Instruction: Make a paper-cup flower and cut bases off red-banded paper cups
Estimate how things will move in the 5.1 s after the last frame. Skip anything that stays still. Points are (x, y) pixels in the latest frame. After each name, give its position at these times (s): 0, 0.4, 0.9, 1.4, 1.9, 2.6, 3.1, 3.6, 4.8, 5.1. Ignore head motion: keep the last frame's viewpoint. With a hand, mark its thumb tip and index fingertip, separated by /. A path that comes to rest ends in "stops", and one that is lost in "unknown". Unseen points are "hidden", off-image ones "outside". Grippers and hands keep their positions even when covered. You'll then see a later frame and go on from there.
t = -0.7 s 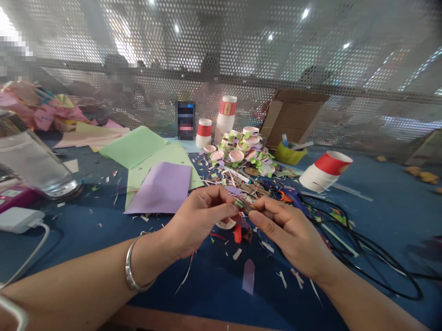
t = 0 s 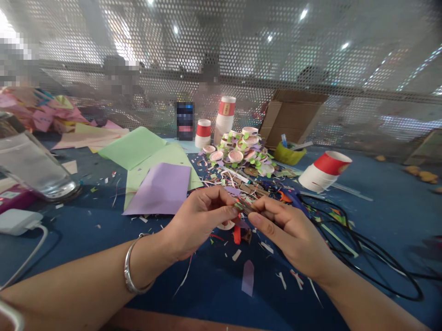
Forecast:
small green paper cutout: (239, 206) (239, 207) (239, 206) (239, 207) (235, 202) (239, 204) (240, 205) (236, 208) (238, 210) (234, 216)
left hand: (244, 209)/(232, 212) (246, 210)/(234, 213) (244, 208)/(231, 209) (245, 208)/(232, 211) (240, 202)/(227, 206) (243, 205)/(231, 207) (244, 203)/(233, 209) (243, 209)/(232, 211) (244, 213)/(232, 214) (242, 228)/(234, 223)
right hand: (246, 212)/(246, 222) (246, 214)/(249, 228) (248, 213)/(248, 227) (249, 215)/(247, 229) (253, 208)/(255, 226) (249, 212)/(251, 225) (249, 213)/(252, 225) (247, 215)/(254, 228) (250, 209)/(253, 217) (236, 221)/(241, 222)

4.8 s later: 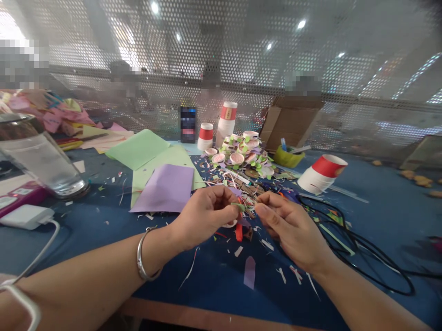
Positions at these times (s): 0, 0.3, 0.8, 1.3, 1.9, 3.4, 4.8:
small green paper cutout: (241, 207) (238, 213) (235, 190) (234, 187) (234, 189) (235, 204) (237, 205)
small metal snips: (252, 207) (251, 209) (249, 191) (251, 196) (251, 200) (245, 210) (256, 207)
left hand: (247, 210)/(235, 210) (245, 224)/(238, 219) (242, 192)/(232, 197) (238, 188)/(231, 191) (241, 192)/(232, 194) (235, 205)/(233, 208) (240, 210)/(234, 211)
right hand: (253, 206)/(255, 214) (239, 216)/(244, 218) (238, 194)/(241, 202) (258, 194)/(252, 216) (258, 197)/(251, 223) (249, 204)/(253, 232) (252, 210)/(260, 215)

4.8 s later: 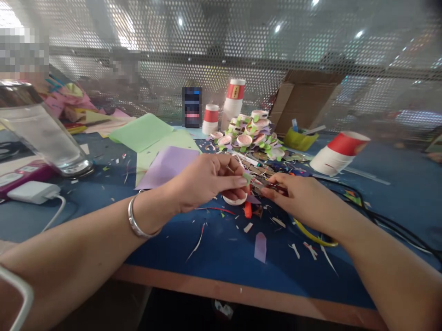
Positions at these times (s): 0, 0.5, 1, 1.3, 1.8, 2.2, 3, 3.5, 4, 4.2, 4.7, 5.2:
small green paper cutout: (247, 177) (245, 177) (250, 187) (254, 189) (257, 185) (256, 183) (264, 186) (265, 187) (265, 187) (263, 187) (258, 188) (257, 182)
left hand: (250, 181)/(243, 182) (247, 181)/(240, 178) (253, 192)/(250, 187) (255, 201)/(256, 187) (263, 190)/(255, 186) (263, 182)/(252, 186) (266, 191)/(258, 195) (252, 197)/(251, 207) (262, 196)/(257, 200) (250, 195)/(249, 202) (256, 196)/(251, 201) (255, 183)/(256, 185)
right hand: (261, 188)/(269, 194) (261, 187)/(268, 192) (257, 192)/(254, 197) (263, 189)/(261, 197) (263, 189)/(260, 196) (261, 190)/(256, 190) (263, 191)/(264, 199) (260, 195)/(262, 204) (264, 193)/(269, 201) (259, 193)/(260, 199) (256, 194)/(264, 201) (258, 188)/(260, 194)

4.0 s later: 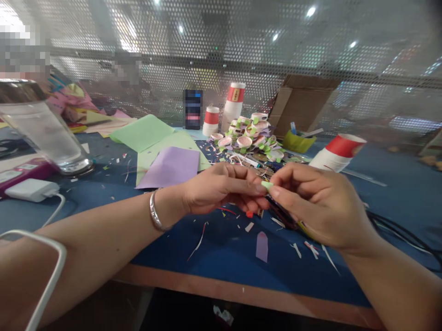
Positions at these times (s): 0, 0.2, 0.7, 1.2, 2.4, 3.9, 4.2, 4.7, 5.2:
small green paper cutout: (267, 185) (264, 185) (259, 186) (258, 181) (250, 185) (235, 218) stops
paper cup base with red grid pattern: (235, 200) (235, 200) (235, 200) (235, 200) (235, 200) (236, 192) (240, 183) (258, 174) (228, 157)
left hand: (264, 193)/(259, 197) (251, 193)/(251, 200) (258, 193)/(253, 198) (257, 181)/(257, 183) (248, 186)/(254, 181) (229, 207)/(236, 185) (226, 191)/(242, 171) (245, 185)/(252, 149) (229, 150)/(233, 151)
right hand: (265, 190)/(271, 199) (260, 192)/(261, 197) (257, 191)/(265, 199) (259, 186)/(261, 191) (255, 185)/(254, 190) (259, 182)/(258, 188) (261, 176)/(260, 182) (268, 165)/(267, 176) (266, 167)/(266, 176)

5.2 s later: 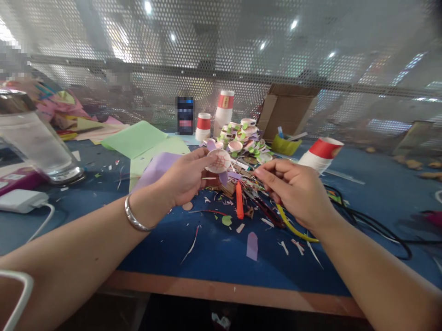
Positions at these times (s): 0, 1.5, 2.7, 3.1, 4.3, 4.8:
paper cup base with red grid pattern: (218, 162) (213, 155) (224, 171) (206, 193) stops
blue hot glue gun: hidden (310, 171) (297, 174) hidden (290, 183) (289, 186)
small purple paper petal: (233, 176) (233, 176) (231, 162) (233, 175) stops
left hand: (219, 155)/(223, 157) (216, 153)/(212, 150) (220, 164)/(220, 167) (225, 179)/(226, 176) (236, 175)/(239, 179) (231, 172)/(225, 179)
right hand: (253, 171)/(254, 179) (302, 167)/(305, 175) (277, 188)/(295, 204) unknown

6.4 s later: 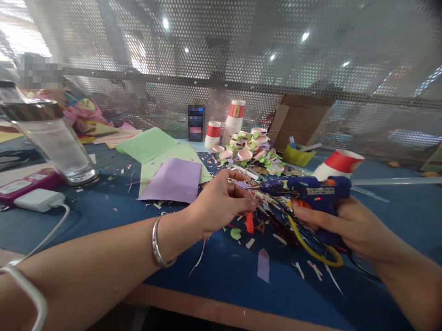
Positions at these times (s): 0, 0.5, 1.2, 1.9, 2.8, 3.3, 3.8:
paper cup base with red grid pattern: (218, 204) (218, 204) (218, 204) (224, 186) (240, 188) stops
blue hot glue gun: (317, 194) (330, 188) (318, 191) (317, 192) (327, 194) (326, 196) (326, 198)
left hand: (260, 202)/(246, 181) (238, 206)/(250, 190) (210, 192)/(211, 192) (216, 179)/(214, 181) (232, 190)/(235, 181) (236, 194)/(237, 185) (238, 194)/(237, 185)
right hand: (291, 208)/(314, 228) (302, 202)/(317, 220) (293, 205)/(298, 212) (293, 205)/(316, 225) (296, 203)/(300, 211) (296, 205)/(301, 216) (297, 206)/(319, 230)

